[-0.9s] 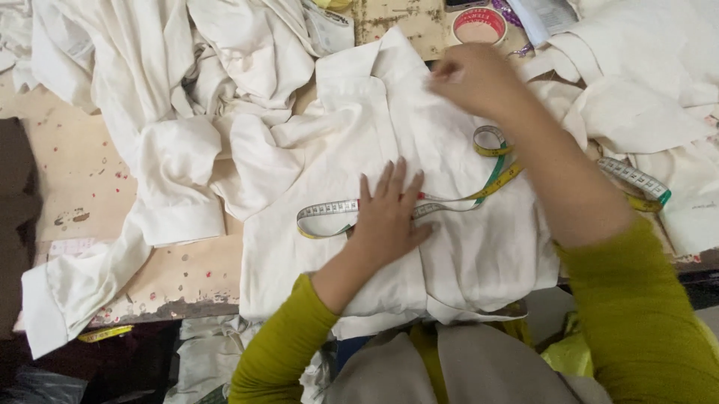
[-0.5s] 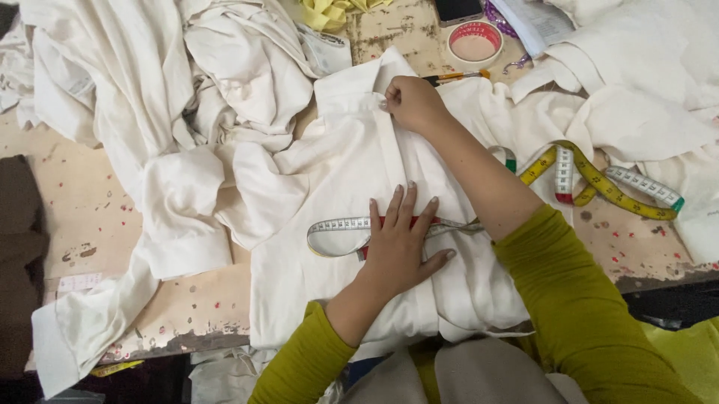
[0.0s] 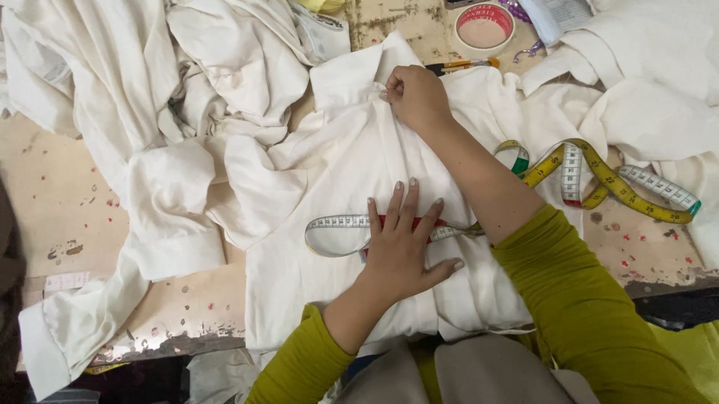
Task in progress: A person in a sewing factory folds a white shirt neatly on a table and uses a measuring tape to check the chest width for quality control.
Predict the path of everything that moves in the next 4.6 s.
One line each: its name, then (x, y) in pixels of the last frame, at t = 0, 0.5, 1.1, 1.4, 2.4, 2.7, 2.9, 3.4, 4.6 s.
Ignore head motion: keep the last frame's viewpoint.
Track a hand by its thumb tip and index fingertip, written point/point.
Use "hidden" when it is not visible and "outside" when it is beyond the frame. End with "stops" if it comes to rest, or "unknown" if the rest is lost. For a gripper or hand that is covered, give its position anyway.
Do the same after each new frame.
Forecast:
measuring tape: (537, 174) (537, 174) (537, 174) (537, 174) (537, 191) (469, 252) (429, 302) (464, 366) (433, 342)
white collared shirt: (391, 200) (389, 201) (391, 199) (399, 205) (399, 205) (399, 205) (399, 205) (394, 205) (406, 204)
left hand: (461, 264)/(439, 202) (459, 264)/(434, 199) (459, 266)/(435, 199) (461, 269)/(435, 202) (352, 277)/(354, 258) (295, 332)/(303, 313) outside/(266, 396) (409, 313)/(433, 263) (416, 309)/(425, 266)
right hand: (385, 94)/(389, 94) (380, 91)/(386, 96) (385, 90)/(392, 77) (352, 106)/(365, 56) (602, 193)/(592, 177) (648, 228)/(629, 232) (642, 223)/(636, 208) (586, 279)/(611, 298) (523, 188)/(547, 145)

